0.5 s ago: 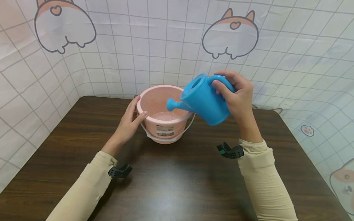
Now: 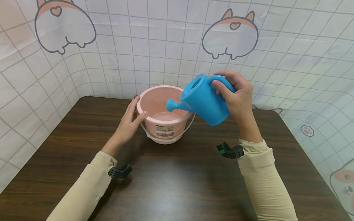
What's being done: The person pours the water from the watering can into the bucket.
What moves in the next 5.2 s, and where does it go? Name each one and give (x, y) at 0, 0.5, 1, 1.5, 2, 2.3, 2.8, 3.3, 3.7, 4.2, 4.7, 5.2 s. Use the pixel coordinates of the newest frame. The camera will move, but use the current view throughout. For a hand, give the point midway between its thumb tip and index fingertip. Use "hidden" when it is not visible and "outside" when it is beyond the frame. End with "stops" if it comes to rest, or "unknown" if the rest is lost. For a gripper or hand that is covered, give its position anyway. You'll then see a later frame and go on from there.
right hand: (214, 79) (214, 78) (214, 78) (212, 77) (212, 77) (211, 77) (210, 76) (210, 76) (214, 80) (218, 87) (220, 93) (224, 95)

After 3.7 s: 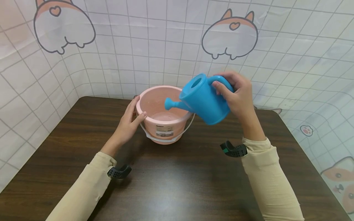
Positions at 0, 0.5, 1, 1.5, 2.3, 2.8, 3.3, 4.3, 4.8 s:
blue watering can: (205, 99) (206, 101) (208, 104) (210, 105) (221, 105) (221, 106) (220, 107) (224, 114) (220, 119)
right hand: (213, 81) (217, 88) (220, 93) (224, 96) (237, 97) (237, 98) (236, 99) (235, 108) (229, 112)

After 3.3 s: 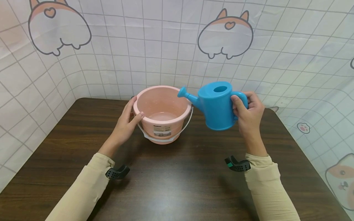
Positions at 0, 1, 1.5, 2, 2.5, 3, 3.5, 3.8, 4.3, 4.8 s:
blue watering can: (217, 106) (220, 113) (217, 118) (213, 121) (214, 123) (213, 123) stops
right hand: (232, 97) (231, 106) (226, 110) (222, 113) (224, 118) (221, 124) (217, 128) (217, 127) (228, 115) (225, 107)

